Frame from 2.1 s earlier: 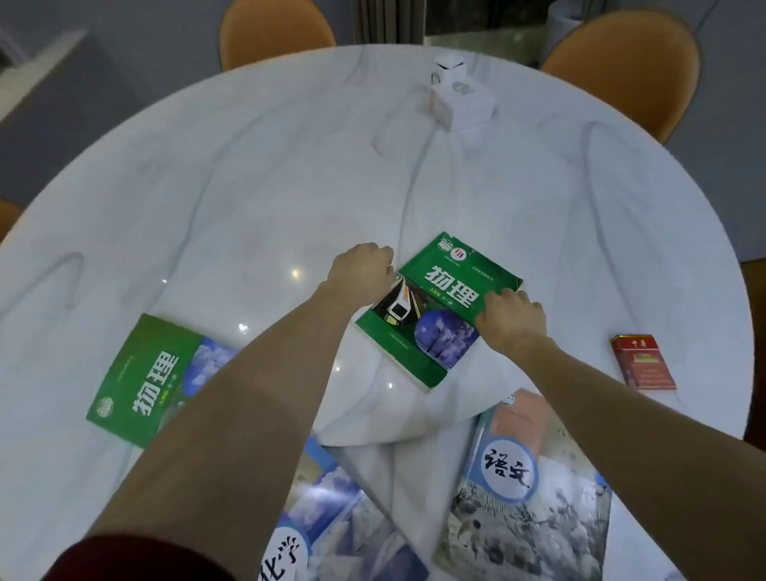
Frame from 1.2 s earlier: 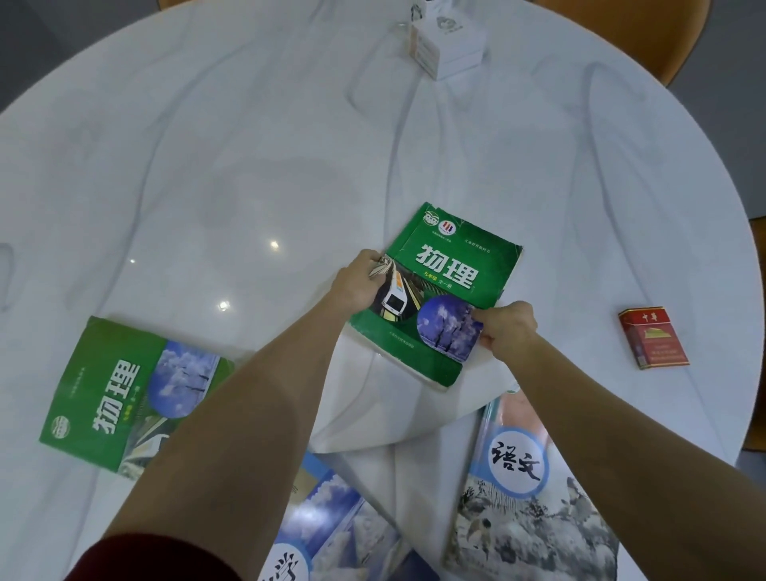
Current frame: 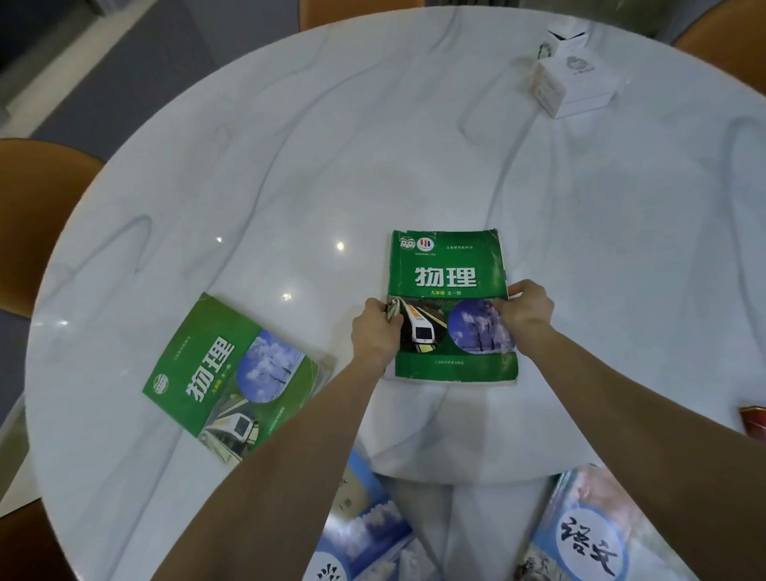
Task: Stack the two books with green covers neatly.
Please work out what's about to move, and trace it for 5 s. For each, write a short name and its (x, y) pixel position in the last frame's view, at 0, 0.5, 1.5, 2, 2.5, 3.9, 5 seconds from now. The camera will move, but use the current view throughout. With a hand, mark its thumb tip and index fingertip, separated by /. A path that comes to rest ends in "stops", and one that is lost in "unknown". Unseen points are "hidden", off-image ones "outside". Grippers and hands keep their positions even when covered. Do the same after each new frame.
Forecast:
light green physics textbook: (233, 381) (233, 381) (233, 381) (232, 387) (233, 385) (416, 292) (452, 305)
left hand: (396, 314)/(386, 314) (396, 320)/(384, 321) (232, 379)/(231, 360) (190, 429)/(178, 425) (187, 417)/(186, 428) (352, 284)/(346, 265) (399, 298)/(395, 299)
right hand: (498, 297)/(509, 292) (496, 300)/(507, 306) (304, 318)/(314, 306) (250, 341)/(265, 321) (261, 350)/(272, 344) (467, 285)/(474, 275) (507, 300)/(506, 308)

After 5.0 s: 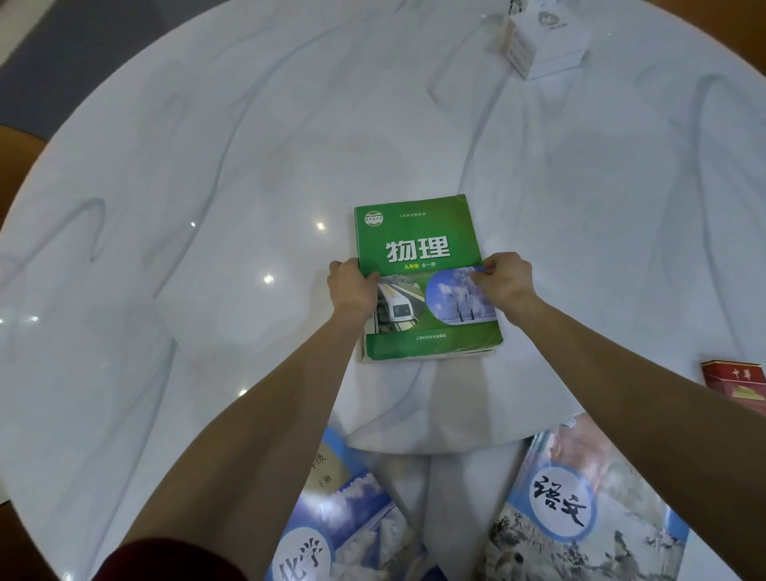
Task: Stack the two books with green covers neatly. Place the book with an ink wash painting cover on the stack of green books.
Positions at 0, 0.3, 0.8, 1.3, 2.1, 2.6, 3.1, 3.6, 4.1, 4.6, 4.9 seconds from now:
textbook with ink wash painting cover: (586, 521) (586, 521) (586, 521) (586, 521) (586, 521) (607, 571) outside (643, 551) (538, 353) (438, 266) (426, 271)
left hand: (370, 273)/(368, 274) (370, 273)/(367, 272) (376, 274)/(371, 269) (457, 331)/(451, 318) (505, 548)/(515, 524) (521, 501)/(514, 478) (537, 529)/(539, 513) (543, 485)/(551, 462) (459, 344)/(460, 323) (376, 266)/(372, 254) (366, 270)/(369, 265)
right hand: (479, 269)/(479, 278) (479, 272)/(481, 277) (495, 279)/(495, 285) (536, 329)/(536, 322) (641, 576)/(650, 569) outside outside (702, 563)/(708, 565) (602, 354)/(611, 355) (488, 257)/(494, 258) (478, 259)/(482, 260)

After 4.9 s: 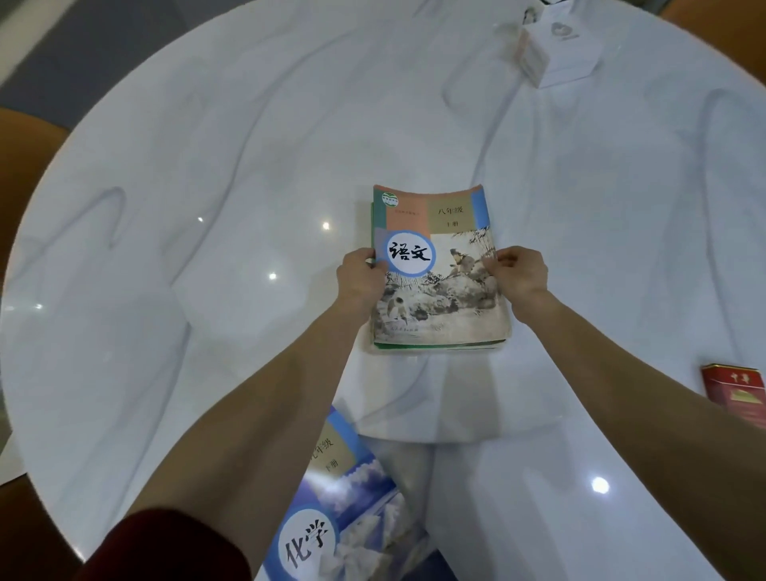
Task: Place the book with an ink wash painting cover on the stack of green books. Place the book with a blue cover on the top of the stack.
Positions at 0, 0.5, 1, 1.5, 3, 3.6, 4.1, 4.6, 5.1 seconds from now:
blue chemistry textbook: (341, 515) (341, 515) (341, 515) (341, 515) (341, 549) (358, 456) (415, 305) (444, 262) (437, 266)
left hand: (378, 264)/(381, 260) (378, 272)/(373, 272) (367, 279)/(361, 275) (340, 345)/(337, 337) (263, 556)/(264, 543) (269, 429)/(276, 408) (339, 262)/(341, 245) (380, 225)/(380, 216) (376, 239)/(373, 241)
right hand: (487, 257)/(491, 259) (491, 266)/(493, 278) (494, 270)/(495, 270) (430, 333)/(431, 329) (390, 499)/(394, 521) (419, 420)/(421, 429) (478, 291)/(481, 295) (499, 256)/(498, 263) (490, 253)/(493, 256)

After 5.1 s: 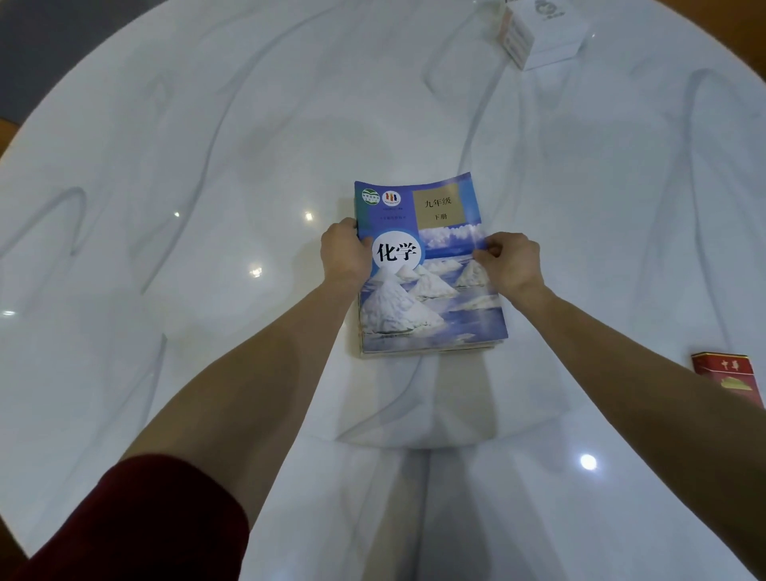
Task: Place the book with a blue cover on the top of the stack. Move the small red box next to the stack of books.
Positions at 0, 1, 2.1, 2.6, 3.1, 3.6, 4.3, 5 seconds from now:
small red box: (730, 379) (730, 379) (730, 379) (740, 391) (735, 388) (668, 374) (374, 397) (120, 412)
left hand: (360, 238)/(357, 240) (378, 248)/(370, 240) (663, 373)/(650, 342) (735, 425)/(726, 356) (734, 421)/(730, 359) (650, 411)/(659, 334) (381, 439)/(375, 354) (120, 448)/(114, 375)
right hand: (480, 248)/(483, 251) (499, 264)/(498, 268) (743, 376)/(739, 371) (756, 386)/(761, 381) (750, 389)/(747, 375) (687, 377)/(685, 354) (394, 398)/(398, 364) (139, 414)/(144, 390)

